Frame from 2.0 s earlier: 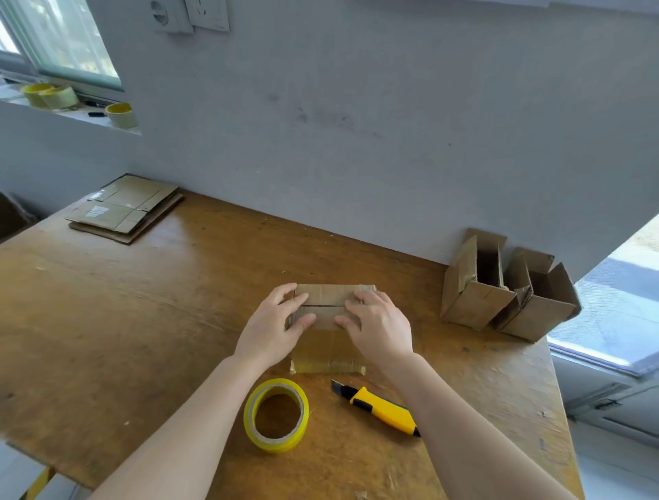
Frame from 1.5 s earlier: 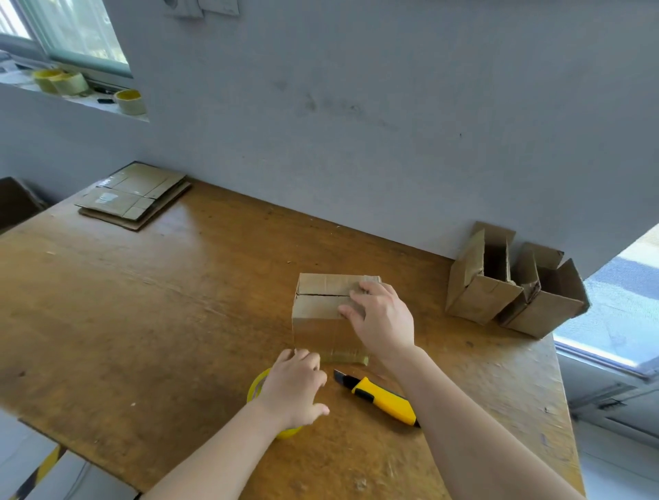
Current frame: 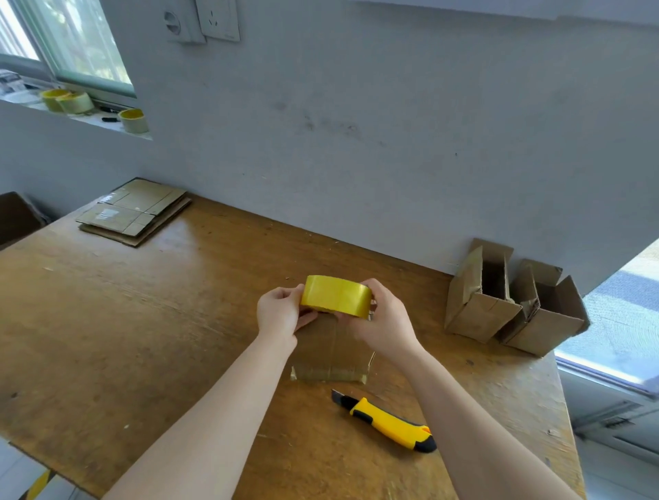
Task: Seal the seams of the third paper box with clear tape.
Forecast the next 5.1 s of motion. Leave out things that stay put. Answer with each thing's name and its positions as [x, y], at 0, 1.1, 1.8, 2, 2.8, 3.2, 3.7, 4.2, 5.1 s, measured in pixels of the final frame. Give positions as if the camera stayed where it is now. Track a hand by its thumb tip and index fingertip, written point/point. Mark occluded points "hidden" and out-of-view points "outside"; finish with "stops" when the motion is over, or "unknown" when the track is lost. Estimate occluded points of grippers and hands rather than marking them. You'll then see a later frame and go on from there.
small brown cardboard box: [332, 343] [328, 342] [325, 346] [325, 346] [325, 346] [324, 343] [324, 341] [326, 333] [325, 328]
left hand: [300, 288]/[305, 296] [278, 293]/[284, 299] [274, 302]/[280, 306] [268, 308]/[276, 312] [270, 318]/[279, 322] [273, 318]/[280, 322] [279, 311]/[285, 308] [318, 344]/[297, 279] [325, 313]/[298, 277]
right hand: [335, 312]/[352, 293] [364, 295]/[365, 296] [361, 298]/[363, 294] [363, 305]/[363, 297] [363, 310]/[364, 300] [362, 314]/[363, 299] [362, 307]/[363, 296] [360, 298]/[363, 287] [358, 285]/[356, 279]

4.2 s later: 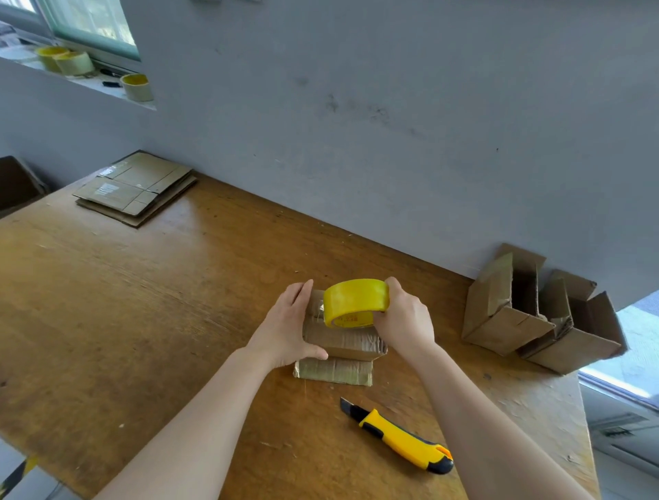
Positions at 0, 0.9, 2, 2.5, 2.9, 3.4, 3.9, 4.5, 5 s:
yellow-cored clear tape roll: [355, 302] [354, 290] [358, 293] [381, 295] [411, 309] [414, 320] [408, 330] [408, 333] [400, 351]
left hand: [331, 352]/[310, 278] [341, 321]/[311, 274] [307, 288]/[316, 293] [307, 288]/[318, 294] [308, 287]/[317, 291] [307, 286]/[316, 289] [331, 294]/[321, 291] [357, 335]/[333, 297] [365, 328]/[369, 303]
right hand: [380, 305]/[383, 292] [377, 289]/[375, 282] [371, 298]/[376, 287] [373, 260]/[391, 283] [389, 277]/[415, 298] [391, 289]/[417, 305] [380, 299]/[407, 302] [383, 300]/[409, 305] [376, 314]/[395, 328]

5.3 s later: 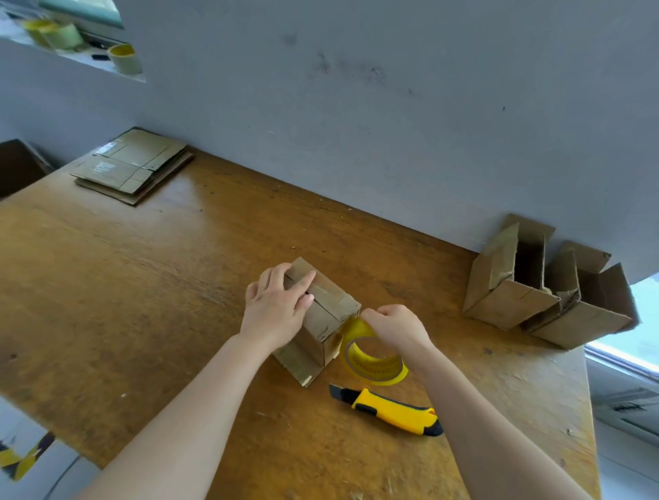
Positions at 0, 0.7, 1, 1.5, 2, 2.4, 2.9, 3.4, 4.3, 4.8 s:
small brown cardboard box: [313, 318] [277, 301] stops
yellow-cored clear tape roll: [374, 352] [309, 366] [305, 372] [313, 395] [309, 385] [307, 384] [306, 381] [279, 390] [256, 402] [250, 402]
yellow and black utility knife: [390, 411] [390, 411] [390, 411] [390, 411] [390, 411] [390, 411] [389, 407] [351, 371] [335, 366] [333, 391]
left hand: [307, 293]/[311, 270] [292, 303]/[290, 276] [286, 304]/[288, 275] [299, 323]/[288, 274] [299, 332]/[291, 272] [278, 343]/[282, 361] [291, 351]/[294, 345] [276, 347]/[283, 346] [260, 353]/[268, 358] [257, 350]/[262, 354]
right hand: [366, 311]/[377, 331] [309, 341]/[313, 347] [295, 345]/[299, 354] [300, 348]/[313, 362] [296, 357]/[302, 357] [294, 361]/[299, 361] [364, 404]/[377, 373] [328, 359]/[329, 345] [306, 359]/[320, 365] [286, 359]/[320, 330]

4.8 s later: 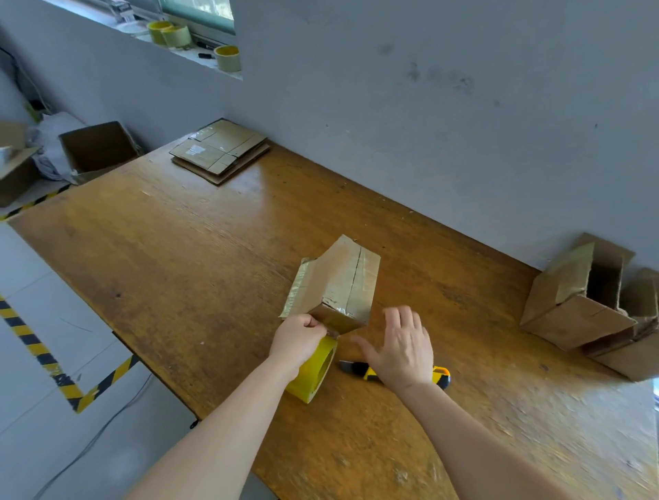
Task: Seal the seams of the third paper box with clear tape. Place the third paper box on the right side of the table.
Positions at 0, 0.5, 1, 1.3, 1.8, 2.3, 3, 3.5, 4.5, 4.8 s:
small brown cardboard box: [337, 286] [329, 281] [330, 284] [331, 282] [336, 280] [334, 281] [339, 259] [312, 267] [332, 257] [404, 261]
yellow-cored clear tape roll: [312, 368] [306, 381] [293, 361] [295, 361] [297, 366] stops
left hand: [323, 323]/[326, 327] [323, 337]/[322, 336] [325, 382]/[330, 363] [339, 384]/[339, 332] [329, 311]/[312, 259] [329, 315]/[308, 261] [316, 273]/[299, 260] [313, 301]/[262, 272] [298, 254]/[298, 255] [378, 247]/[375, 255]
right hand: [351, 334]/[382, 315] [318, 318]/[326, 283] [339, 313]/[327, 272] [344, 318]/[327, 274] [335, 314]/[345, 266] [335, 318]/[351, 266] [360, 265]/[364, 268] [335, 273]/[335, 262] [351, 263]/[363, 248] [433, 262]/[436, 255]

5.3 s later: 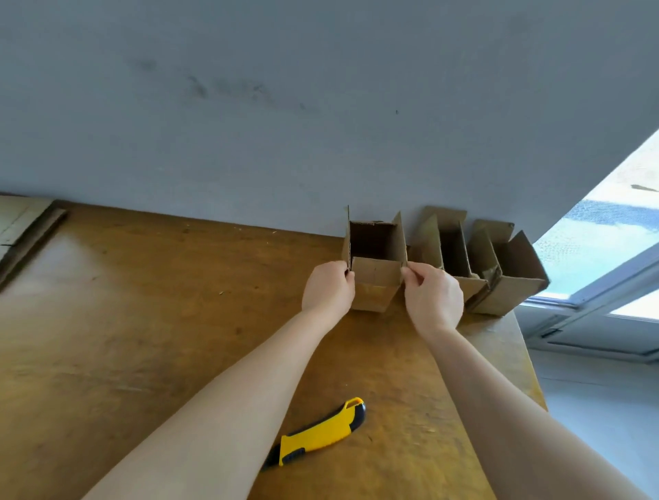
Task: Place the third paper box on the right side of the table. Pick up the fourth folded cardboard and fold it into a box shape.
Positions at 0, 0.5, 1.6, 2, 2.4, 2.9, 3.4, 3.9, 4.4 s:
small brown cardboard box: [375, 263] [382, 260] [387, 255] stops
foldable cardboard box with tape patches: [18, 225] [18, 225] [18, 225] [18, 225] [18, 225] [18, 225] [7, 250] outside outside
left hand: [351, 267]/[349, 271] [367, 279]/[353, 252] outside outside outside outside outside outside outside
right hand: [409, 265]/[411, 260] [415, 264]/[421, 254] outside outside outside outside outside/[18, 253] outside outside

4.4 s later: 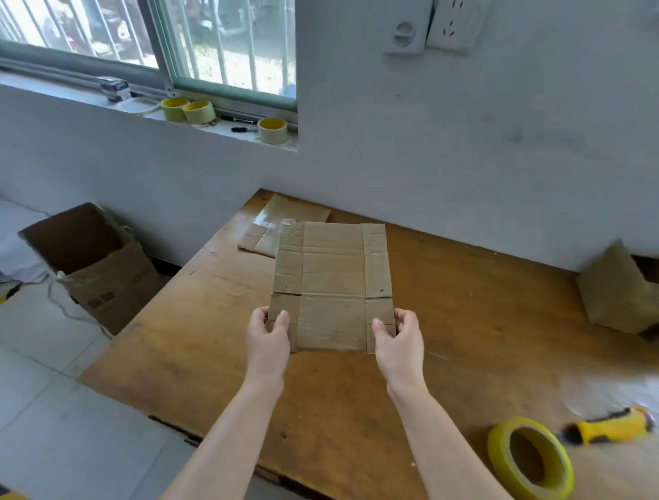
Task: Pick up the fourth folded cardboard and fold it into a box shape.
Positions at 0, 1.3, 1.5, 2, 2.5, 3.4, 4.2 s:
foldable cardboard box with tape patches: [332, 286] [564, 358] [561, 347] [568, 336] [538, 346] [532, 340] [525, 343]
left hand: [282, 311]/[286, 312] [544, 403]/[558, 406] [539, 378]/[550, 378] [656, 359]/[593, 320] [550, 327]/[537, 318] [625, 352]/[566, 322] [565, 333]/[544, 296]
right hand: [378, 317]/[391, 308] outside outside [619, 345]/[613, 344] [611, 353]/[629, 319] [616, 381]/[584, 318] [602, 340]/[611, 281]

